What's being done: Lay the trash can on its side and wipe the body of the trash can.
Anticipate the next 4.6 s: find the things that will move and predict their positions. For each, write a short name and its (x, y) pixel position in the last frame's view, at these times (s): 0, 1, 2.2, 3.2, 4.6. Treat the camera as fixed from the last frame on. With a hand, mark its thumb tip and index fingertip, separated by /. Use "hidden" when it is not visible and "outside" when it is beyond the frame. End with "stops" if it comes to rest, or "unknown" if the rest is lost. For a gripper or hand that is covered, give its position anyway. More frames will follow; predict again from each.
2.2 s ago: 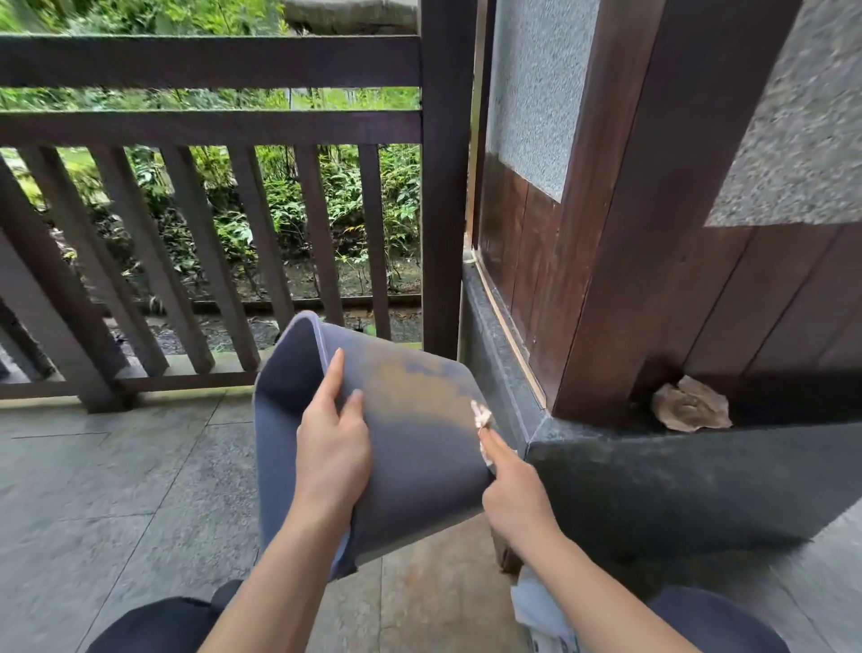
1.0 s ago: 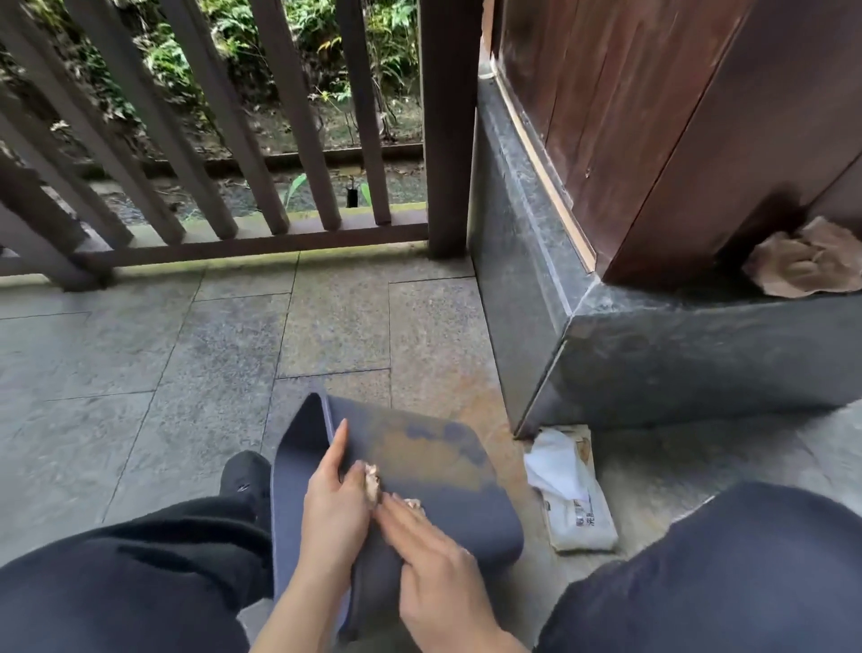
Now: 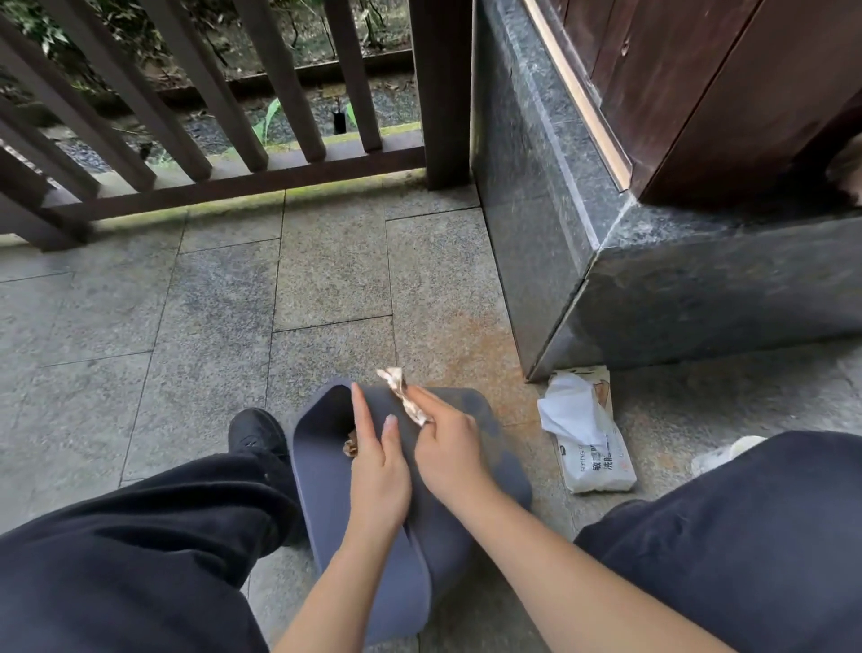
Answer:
gray plastic trash can: (408, 501) (415, 502) (410, 491) (424, 461) (405, 502)
crumpled stained wet wipe: (403, 396) (420, 505) (462, 461) (415, 482) (455, 433)
left hand: (388, 416)/(357, 379) (349, 418)/(319, 395) (365, 451)/(351, 427) (378, 421)/(372, 412) (378, 413)/(361, 393)
right hand: (433, 427)/(404, 384) (455, 555)/(409, 523) (485, 474)/(457, 445) (444, 535)/(419, 496) (462, 445)/(448, 419)

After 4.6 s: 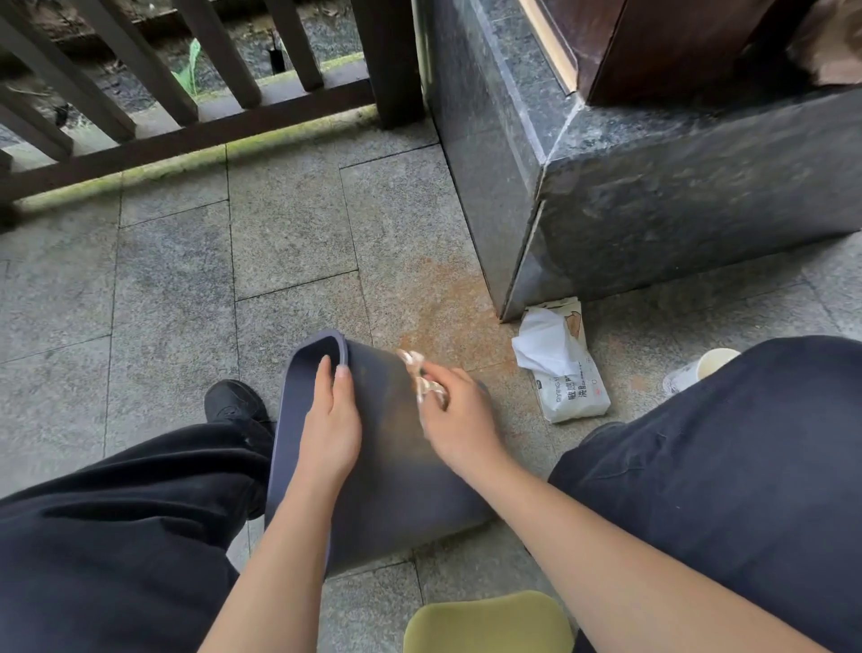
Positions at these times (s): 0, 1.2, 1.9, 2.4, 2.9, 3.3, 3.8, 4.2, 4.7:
gray plastic trash can: (380, 451) (372, 447) (381, 435) (385, 454) (374, 519) (381, 520) (374, 502) (376, 507) (377, 497)
crumpled stained wet wipe: (423, 378) (365, 372) (453, 383) (510, 386) (455, 447) (470, 434) (486, 420) (366, 428) (447, 415)
left hand: (340, 367)/(324, 351) (331, 345)/(331, 306) (346, 338)/(355, 296) (357, 354)/(347, 307) (343, 420)/(337, 389) (338, 426)/(333, 386) (349, 435)/(356, 385) (356, 440)/(365, 382) (361, 425)/(363, 369)
right hand: (431, 389)/(415, 366) (382, 370)/(364, 351) (468, 381)/(452, 370) (524, 395)/(519, 392) (464, 441)/(448, 409) (356, 479)/(339, 427) (498, 429)/(479, 408) (365, 426)/(342, 407) (454, 423)/(435, 399)

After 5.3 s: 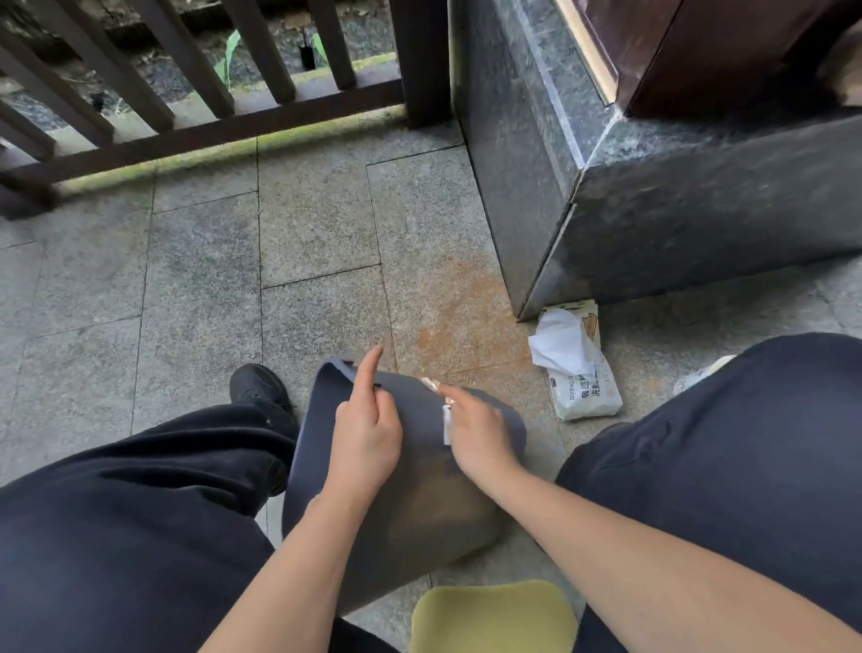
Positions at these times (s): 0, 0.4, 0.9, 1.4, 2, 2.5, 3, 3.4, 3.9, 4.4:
gray plastic trash can: (401, 471) (397, 451) (402, 443) (407, 429) (405, 431) (404, 439) (397, 434) (403, 430) stops
crumpled stained wet wipe: (443, 408) (540, 395) (481, 361) (485, 391) (490, 419) (377, 369) (490, 432) (409, 389) (502, 411) (488, 412)
left hand: (378, 394)/(381, 346) (350, 393)/(314, 363) (357, 382)/(338, 338) (383, 381)/(371, 331) (375, 382)/(351, 333) (367, 388)/(340, 343) (364, 383)/(341, 337) (376, 380)/(358, 329) stops
right hand: (457, 407)/(435, 382) (556, 413)/(549, 403) (498, 353)/(486, 338) (487, 398)/(487, 369) (488, 416)/(509, 402) (380, 379)/(381, 340) (483, 448)/(506, 422) (431, 433)/(419, 371) (508, 415)/(498, 409) (486, 434)/(495, 392)

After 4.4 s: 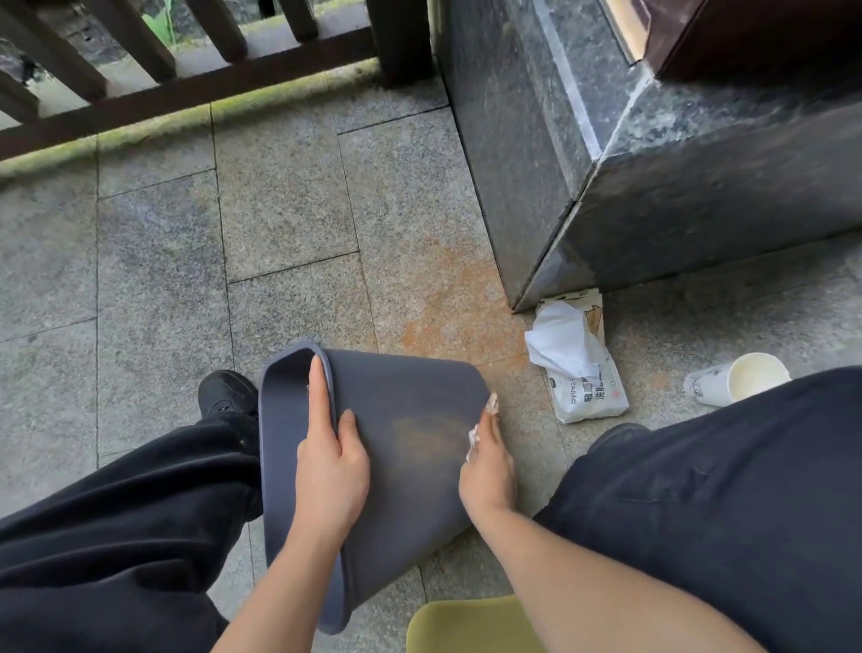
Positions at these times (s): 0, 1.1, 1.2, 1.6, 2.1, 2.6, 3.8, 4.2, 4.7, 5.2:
gray plastic trash can: (377, 469) (375, 461) (373, 466) (369, 465) (376, 474) (377, 475) (368, 474) (367, 475) (382, 469) (353, 446)
crumpled stained wet wipe: (481, 424) (383, 415) (356, 414) (437, 377) (463, 363) (477, 405) (492, 434) (486, 436) (492, 417) (438, 393)
left hand: (352, 410)/(324, 354) (356, 402)/(330, 341) (329, 408)/(299, 352) (321, 407)/(287, 359) (344, 407)/(317, 348) (354, 405)/(326, 349) (360, 404)/(333, 345) (360, 403)/(331, 344) (371, 396)/(338, 335) (350, 357)/(312, 300)
right hand: (479, 449)/(488, 401) (406, 490)/(377, 428) (396, 481)/(356, 431) (460, 418)/(434, 365) (481, 387)/(458, 354) (489, 409)/(472, 394) (507, 408)/(469, 408) (485, 438)/(477, 430) (491, 420)/(486, 437) (439, 391)/(437, 393)

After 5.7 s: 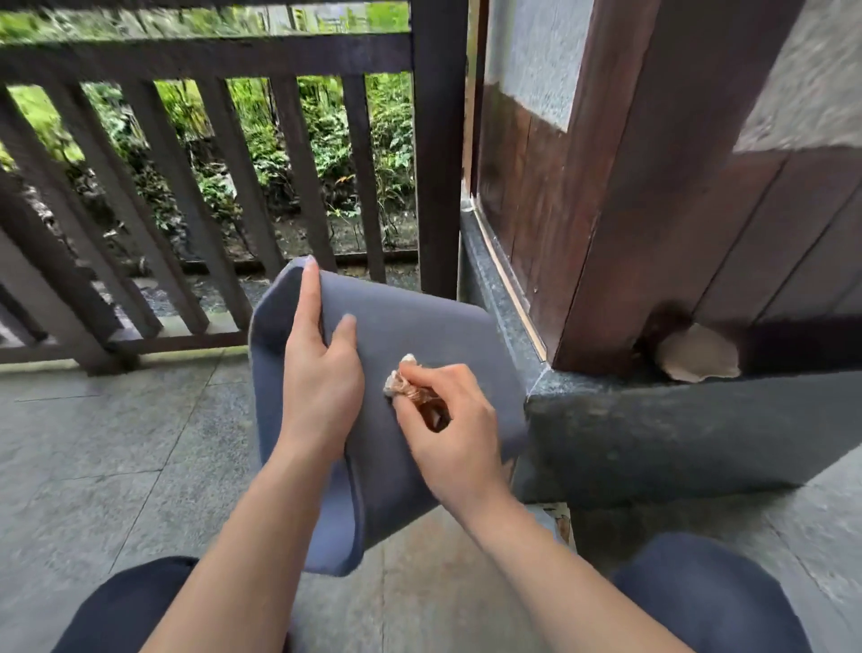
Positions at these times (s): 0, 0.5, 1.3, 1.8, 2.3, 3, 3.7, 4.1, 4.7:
gray plastic trash can: (381, 404) (382, 431) (384, 455) (393, 479) (360, 505) (383, 515) (385, 524) (394, 526) (385, 547)
crumpled stained wet wipe: (407, 384) (460, 335) (434, 421) (459, 411) (457, 423) (504, 445) (487, 481) (404, 549) (382, 563)
left hand: (345, 318)/(309, 260) (309, 318)/(248, 247) (293, 348)/(235, 278) (295, 375)/(237, 310) (283, 399)/(223, 339) (295, 421)/(244, 370) (316, 447)/(268, 397) (332, 458)/(291, 409) (312, 478)/(267, 437)
right hand: (398, 396)/(400, 370) (462, 344)/(452, 329) (446, 443)/(434, 416) (483, 422)/(468, 403) (420, 441)/(402, 441) (509, 463)/(493, 450) (492, 492)/(478, 478) (405, 561)/(394, 537) (387, 579)/(377, 556)

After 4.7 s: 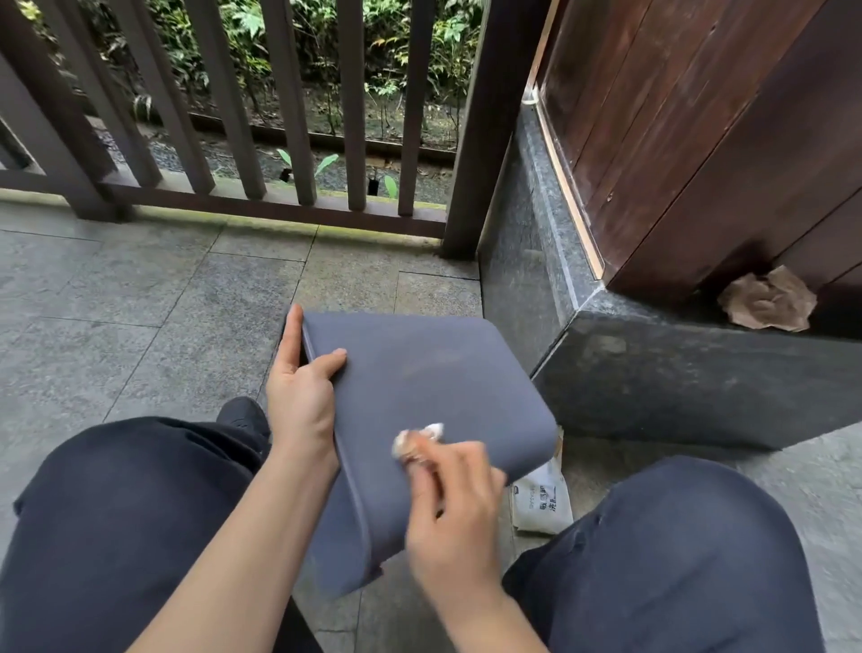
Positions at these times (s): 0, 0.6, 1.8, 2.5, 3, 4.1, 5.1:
gray plastic trash can: (414, 431) (433, 429) (420, 447) (422, 438) (476, 471) (415, 446) (393, 451)
crumpled stained wet wipe: (416, 443) (481, 415) (494, 392) (439, 370) (487, 325) (489, 372) (409, 382)
left hand: (346, 351)/(302, 299) (386, 367)/(350, 298) (384, 402)/(383, 310) (403, 387)/(405, 298) (434, 420)/(447, 316) (411, 413)/(406, 296) (379, 416)/(391, 302)
right hand: (420, 458)/(412, 436) (483, 426)/(473, 411) (494, 387)/(485, 381) (438, 380)/(428, 365) (492, 337)/(484, 313) (485, 374)/(483, 375) (417, 384)/(416, 404)

